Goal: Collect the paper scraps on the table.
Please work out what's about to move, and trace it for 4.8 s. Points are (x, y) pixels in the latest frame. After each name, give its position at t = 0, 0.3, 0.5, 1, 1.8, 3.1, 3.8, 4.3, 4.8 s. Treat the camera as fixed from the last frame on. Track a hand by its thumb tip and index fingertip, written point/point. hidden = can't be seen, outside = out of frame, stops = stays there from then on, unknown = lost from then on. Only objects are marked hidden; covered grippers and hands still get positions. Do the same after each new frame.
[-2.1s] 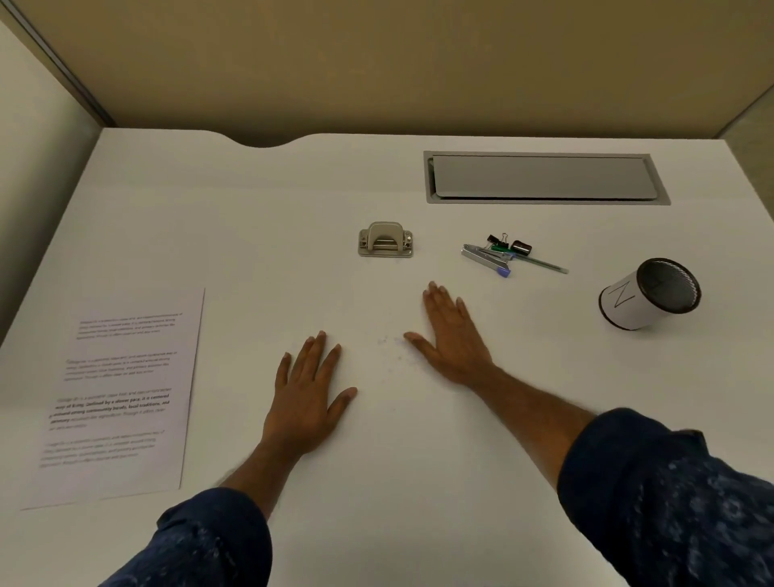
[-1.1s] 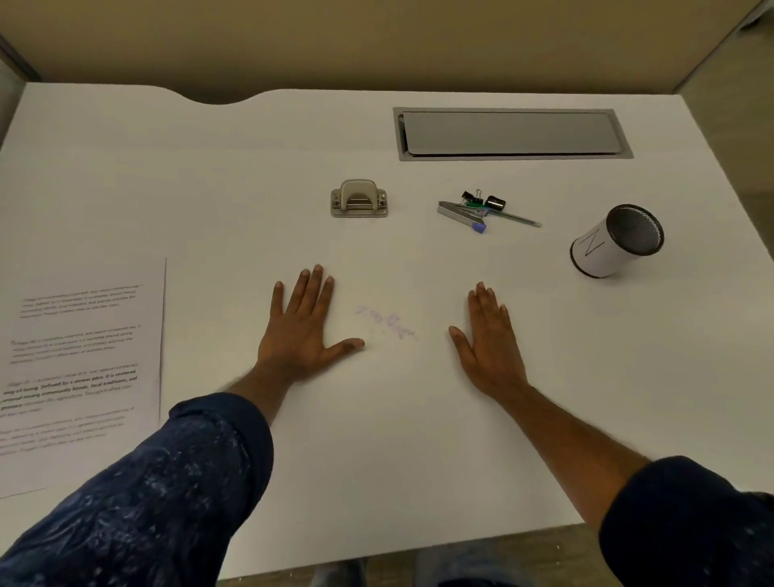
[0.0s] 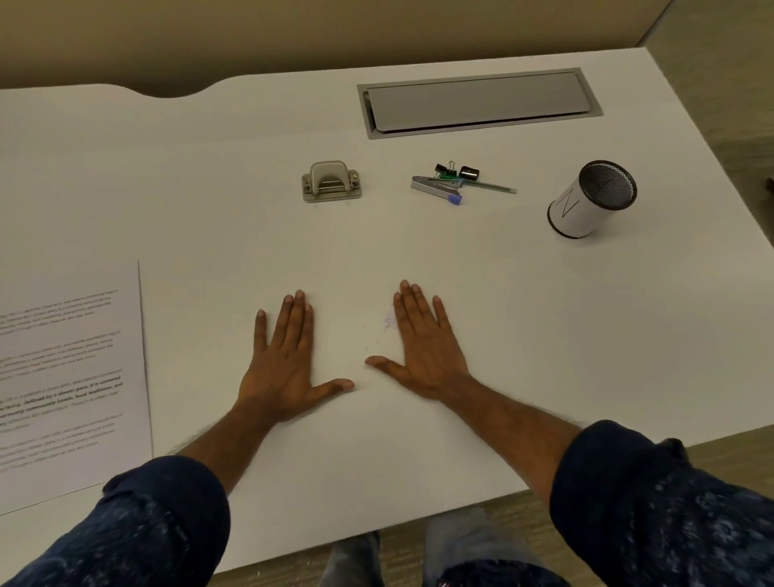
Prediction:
left hand: (351, 380)/(308, 305) (356, 376)/(318, 307) (375, 373)/(341, 303) (386, 375)/(349, 299) (371, 372)/(341, 295) (373, 373)/(342, 293) (373, 370)/(342, 294) (376, 371)/(340, 294) (391, 363)/(351, 288)
right hand: (370, 354)/(402, 296) (374, 349)/(393, 298) (414, 334)/(428, 292) (401, 325)/(415, 280) (372, 356)/(385, 282) (391, 350)/(394, 269) (396, 342)/(395, 309) (401, 316)/(394, 298) (394, 349)/(375, 330)

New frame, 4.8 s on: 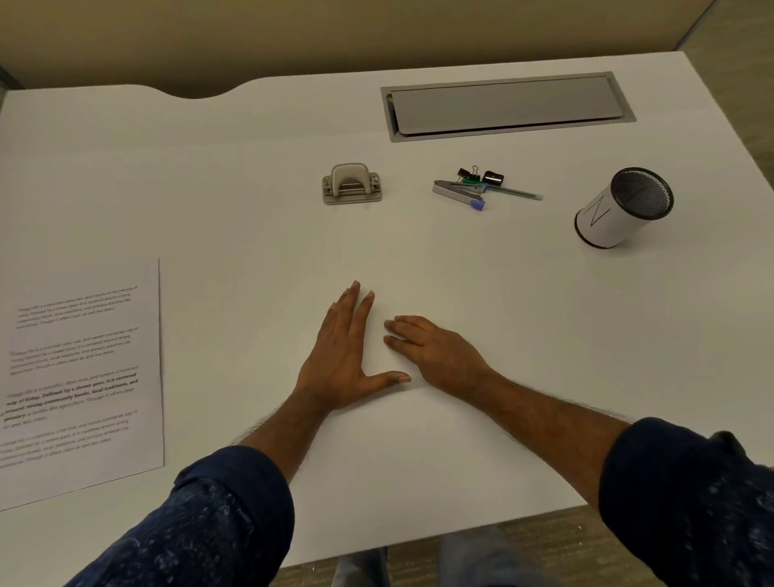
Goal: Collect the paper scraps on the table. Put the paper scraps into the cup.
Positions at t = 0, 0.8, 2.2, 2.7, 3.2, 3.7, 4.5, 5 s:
small white paper scraps: (395, 329) (392, 335) (425, 323) (426, 314) (483, 284) (621, 220) (650, 187) (629, 209)
left hand: (407, 372)/(369, 293) (382, 337)/(372, 307) (405, 324)/(402, 328) (403, 310)/(406, 310) (464, 282)/(473, 279) (619, 214)/(622, 210) (654, 172)/(660, 173) (642, 173)/(647, 177)
right hand: (411, 358)/(392, 337) (410, 337)/(399, 332) (425, 322)/(422, 312) (426, 316)/(427, 303) (489, 284)/(489, 271) (631, 218)/(631, 206) (680, 180)/(667, 171) (686, 180)/(659, 176)

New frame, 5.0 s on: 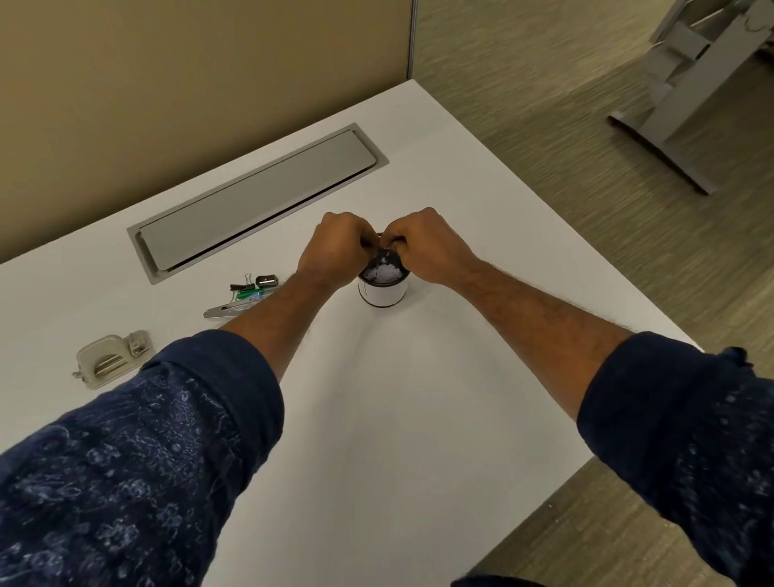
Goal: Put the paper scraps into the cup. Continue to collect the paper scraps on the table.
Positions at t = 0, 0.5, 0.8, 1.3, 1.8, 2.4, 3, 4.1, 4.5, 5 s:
small white paper scraps: hidden hidden hidden hidden (216, 490) (216, 490) (216, 490) (204, 502) (208, 500) (194, 513)
left hand: (366, 247)/(376, 246) (361, 247)/(373, 240) (360, 238)/(368, 237) (340, 227)/(366, 240) (276, 311)/(293, 299) (154, 530)/(151, 480) (158, 574)/(90, 535) (186, 514)/(188, 504) (192, 511)/(196, 512) (177, 514)/(169, 516)
right hand: (402, 242)/(384, 243) (410, 239)/(390, 239) (406, 248)/(396, 242) (403, 250)/(389, 242) (354, 334)/(347, 316) (309, 453)/(303, 405) (217, 526)/(248, 443) (238, 518)/(232, 474) (211, 513)/(210, 487) (192, 525)/(191, 508)

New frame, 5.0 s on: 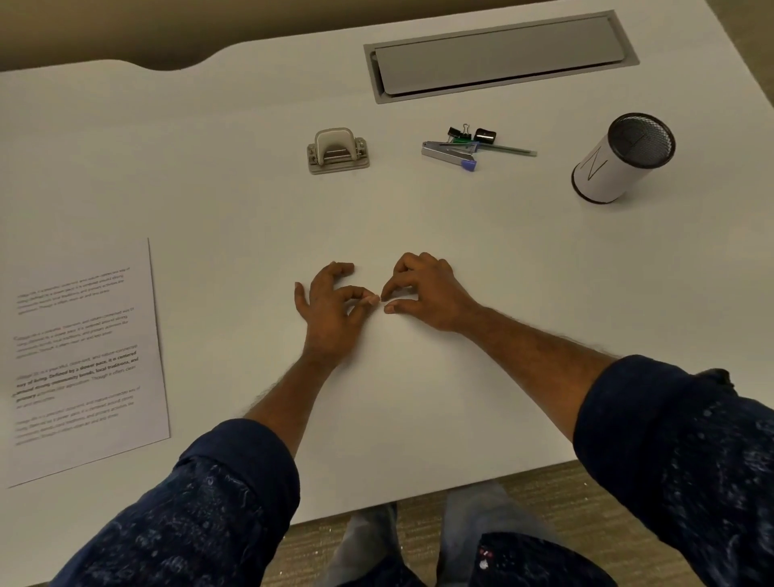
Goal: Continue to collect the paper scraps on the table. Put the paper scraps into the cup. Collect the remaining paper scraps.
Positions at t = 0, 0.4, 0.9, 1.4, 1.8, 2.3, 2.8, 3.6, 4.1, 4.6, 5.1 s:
small white paper scraps: (380, 303) (378, 304) (392, 296) (431, 258) (513, 193) (655, 117) (658, 124) (659, 119) hidden hidden hidden
left hand: (373, 295)/(379, 287) (364, 295)/(368, 290) (352, 288)/(352, 294) (389, 252)/(391, 258) (508, 180)/(520, 187) (666, 100)/(667, 112) (648, 112)/(657, 120) (641, 106)/(655, 116) (687, 80)/(680, 90) (667, 49)/(650, 99) (509, 168)/(494, 183)
right hand: (382, 308)/(381, 296) (381, 302)/(381, 299) (397, 290)/(394, 296) (433, 254)/(429, 258) (534, 186)/(519, 187) (679, 109)/(666, 111) (698, 114)/(678, 110) (702, 113)/(676, 107) (723, 60)/(690, 91) (736, 69)/(686, 104) (571, 216)/(571, 206)

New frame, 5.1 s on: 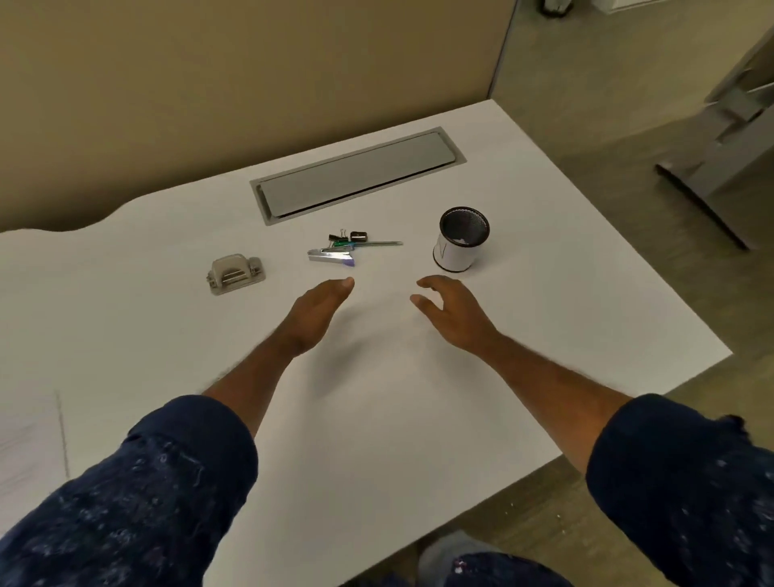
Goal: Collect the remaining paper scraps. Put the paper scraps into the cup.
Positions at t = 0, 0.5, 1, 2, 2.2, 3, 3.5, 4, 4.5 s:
small white paper scraps: hidden hidden hidden hidden hidden (233, 389) (252, 384) (309, 331) (407, 266)
left hand: (348, 280)/(355, 283) (259, 395)/(247, 368) (266, 457)/(230, 407) (301, 439)/(274, 392) (305, 439)/(279, 392) (236, 393)/(238, 384) (232, 378)/(257, 383) (300, 324)/(321, 333) (390, 255)/(415, 270)
right hand: (415, 298)/(419, 288) (353, 368)/(355, 339) (296, 428)/(323, 365) (310, 412)/(313, 373) (312, 413)/(313, 374) (314, 405)/(312, 380) (264, 387)/(264, 369) (319, 331)/(313, 327) (416, 263)/(409, 261)

